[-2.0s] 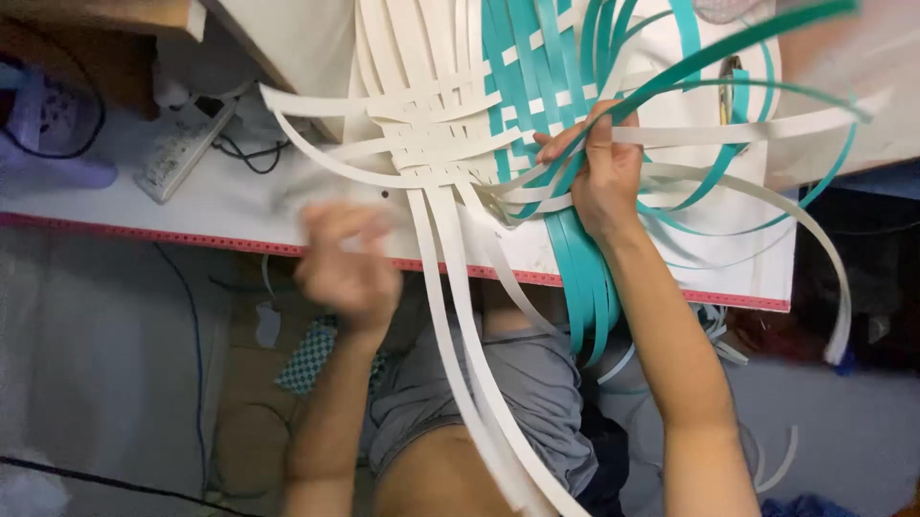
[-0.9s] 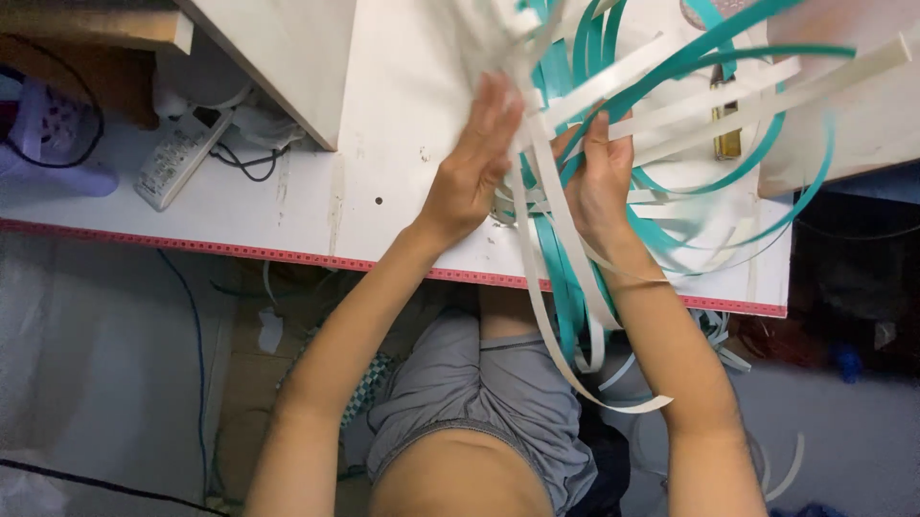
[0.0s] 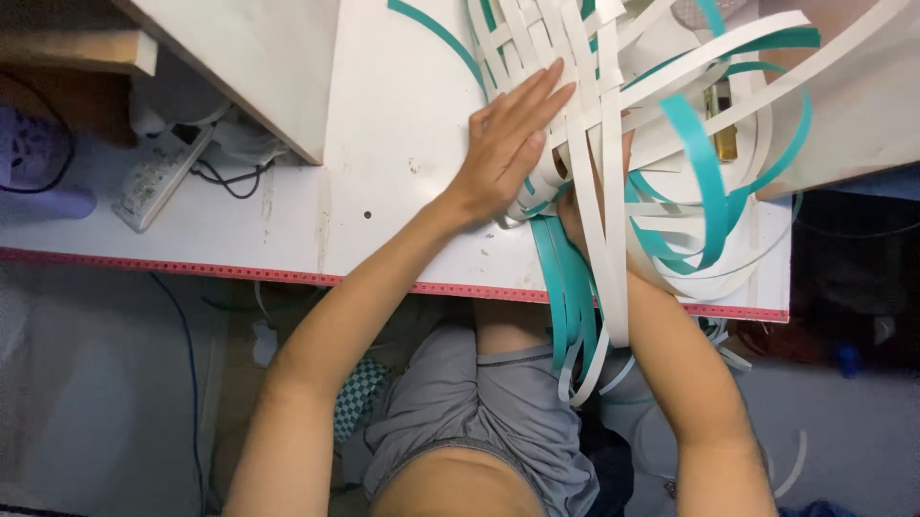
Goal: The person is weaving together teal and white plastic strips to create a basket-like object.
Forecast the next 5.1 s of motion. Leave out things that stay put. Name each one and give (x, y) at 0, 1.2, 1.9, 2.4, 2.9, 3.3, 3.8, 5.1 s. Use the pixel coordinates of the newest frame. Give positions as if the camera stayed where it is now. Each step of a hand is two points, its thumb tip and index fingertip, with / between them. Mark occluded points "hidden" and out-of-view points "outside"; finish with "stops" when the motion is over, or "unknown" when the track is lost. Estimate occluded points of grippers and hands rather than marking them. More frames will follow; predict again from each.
teal and white woven strip basket: (563, 101) (529, 95) (508, 130) (519, 142) (512, 141) (496, 162) (517, 156) (530, 161)
left hand: (542, 134)/(569, 87) (478, 126)/(512, 99) (442, 224)/(449, 220) (445, 233)/(439, 232) (446, 249)/(470, 217) (323, 264)/(331, 254) (539, 295)/(551, 248) (535, 259)/(540, 247)
right hand: (597, 122)/(603, 87) (565, 130)/(582, 116) (516, 188)/(510, 208) (438, 237)/(421, 259) (595, 208)/(559, 230) (619, 238)/(598, 261) (531, 267)/(514, 272) (632, 251)/(605, 233)

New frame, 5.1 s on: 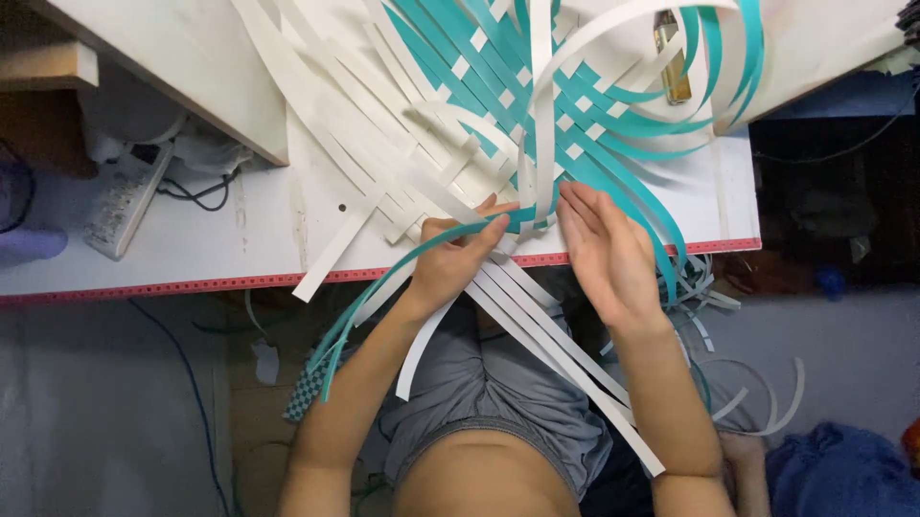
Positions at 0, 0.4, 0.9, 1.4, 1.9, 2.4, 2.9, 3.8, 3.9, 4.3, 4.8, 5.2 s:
teal and white woven strip basket: (489, 126) (488, 114) (475, 111) (468, 109) (477, 122) (470, 45) outside outside outside (481, 65) (465, 16) outside
left hand: (509, 221)/(512, 209) (504, 218)/(514, 205) (506, 221)/(517, 206) (509, 224)/(522, 211) (503, 209)/(533, 221) (547, 104)/(549, 78) (522, 16)/(534, 5) outside outside (517, 114)/(523, 109) (519, 83)/(522, 47) (529, 8)/outside
right hand: (600, 198)/(573, 187) (575, 166)/(539, 162) (579, 124)/(534, 125) (556, 129)/(522, 118) (568, 181)/(570, 147) outside outside (470, 343)/(472, 335) (469, 355)/(475, 344) (465, 322)/(468, 308) (484, 275)/(481, 255) (512, 278)/(504, 249)

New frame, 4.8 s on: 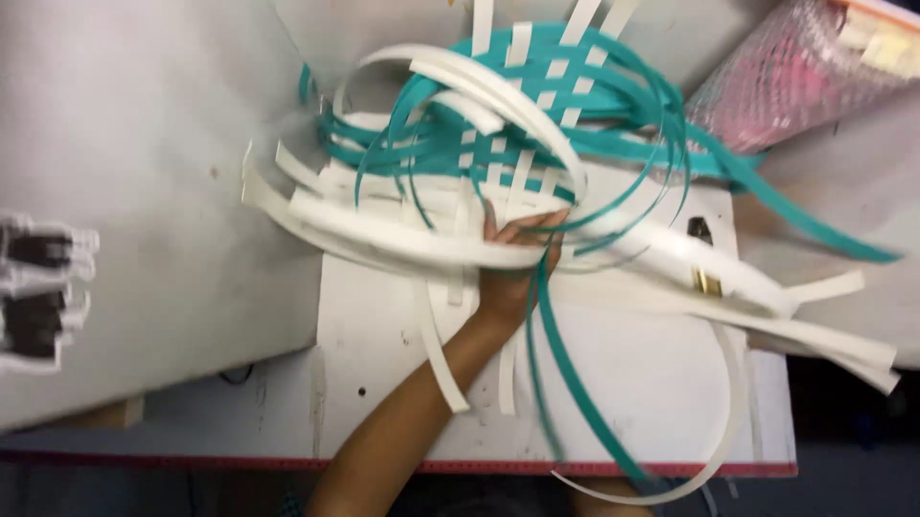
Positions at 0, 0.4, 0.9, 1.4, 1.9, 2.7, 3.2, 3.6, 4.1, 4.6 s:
teal and white woven strip basket: (510, 180) (510, 144) (500, 117) (502, 152) (502, 143) (514, 137) (518, 133) (515, 122) (522, 113) (511, 114)
left hand: (556, 239)/(561, 211) (569, 177)/(583, 165) (566, 181)/(573, 173) (570, 215)/(580, 197) (510, 258)/(513, 238) (533, 205)/(548, 175) (545, 195)/(544, 157) (536, 185)/(538, 147) (541, 180)/(556, 147) (551, 174)/(539, 128)
right hand: (507, 378)/(505, 355) (536, 397)/(530, 363) (778, 390)/(747, 370) (558, 245)/(551, 256) (589, 221)/(575, 219) (586, 199)/(573, 184) (580, 183)/(570, 160) (574, 170)/(563, 170) (579, 176)/(562, 191) (561, 172)/(544, 165)

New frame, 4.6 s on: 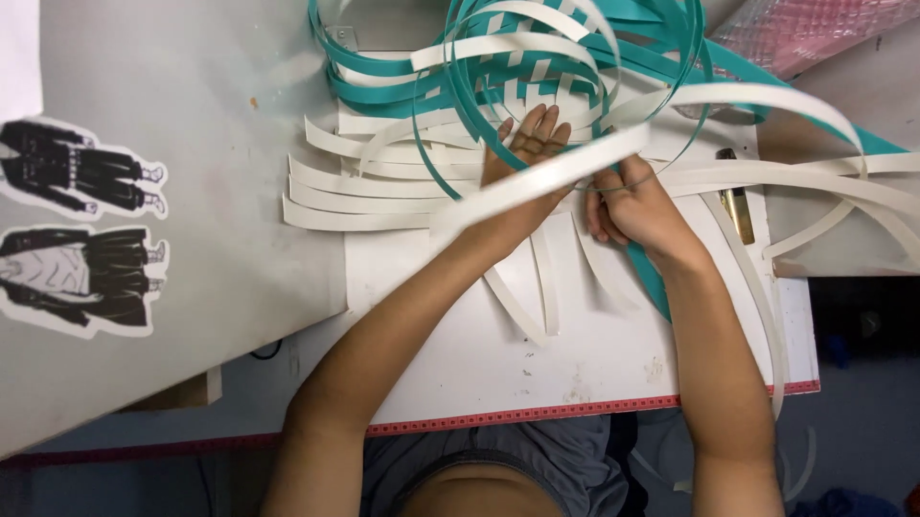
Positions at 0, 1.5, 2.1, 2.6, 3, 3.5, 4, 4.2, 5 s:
left hand: (578, 173)/(564, 122) (573, 173)/(579, 142) (574, 183)/(582, 149) (566, 170)/(581, 123) (606, 99)/(608, 89) (596, 58)/(604, 54) (564, 116)/(561, 113) (551, 157)/(562, 129) (549, 147)/(552, 108)
right hand: (599, 176)/(577, 167) (602, 148)/(597, 146) (606, 154)/(597, 151) (601, 165)/(582, 163) (610, 191)/(584, 216) (595, 180)/(587, 204) (588, 162)/(572, 148) (591, 174)/(584, 173) (589, 180)/(577, 177)

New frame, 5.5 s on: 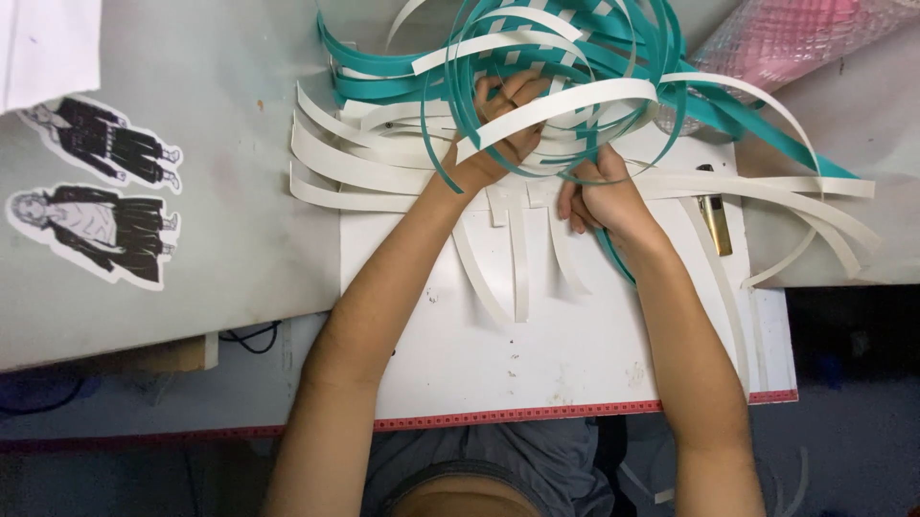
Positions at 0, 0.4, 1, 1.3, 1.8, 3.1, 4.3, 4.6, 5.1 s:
left hand: (540, 113)/(550, 85) (537, 114)/(543, 85) (540, 134)/(537, 133) (543, 139)/(543, 125) (538, 140)/(540, 128) (537, 138)/(543, 106) (540, 142)/(544, 104) (539, 146)/(543, 115) (511, 106)/(528, 96)
right hand: (585, 172)/(582, 172) (574, 153)/(580, 160) (580, 133)/(569, 130) (590, 134)/(589, 116) (584, 139)/(583, 119) (571, 145)/(574, 157) (591, 134)/(589, 171) (586, 134)/(590, 168) (589, 129)/(585, 155)

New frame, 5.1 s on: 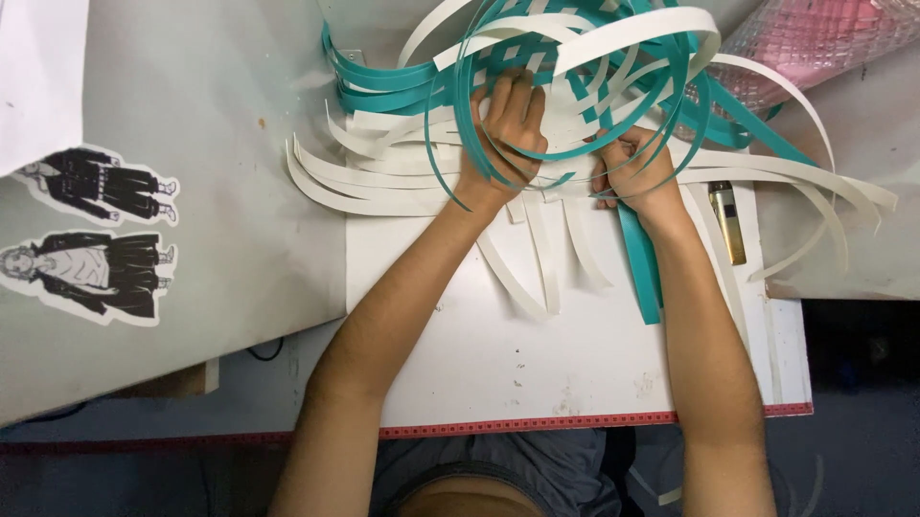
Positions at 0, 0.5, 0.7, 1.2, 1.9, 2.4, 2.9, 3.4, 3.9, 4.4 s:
left hand: (518, 106)/(535, 96) (531, 132)/(556, 102) (536, 140)/(559, 108) (549, 124)/(561, 106) (543, 132)/(556, 102) stops
right hand: (598, 128)/(594, 155) (595, 130)/(600, 83) (594, 131)/(597, 95) (585, 130)/(579, 85) (608, 133)/(615, 145) (638, 156)/(619, 155) (651, 147)/(646, 152) (629, 147)/(622, 167) (657, 145)/(655, 162) (666, 141)/(660, 151)

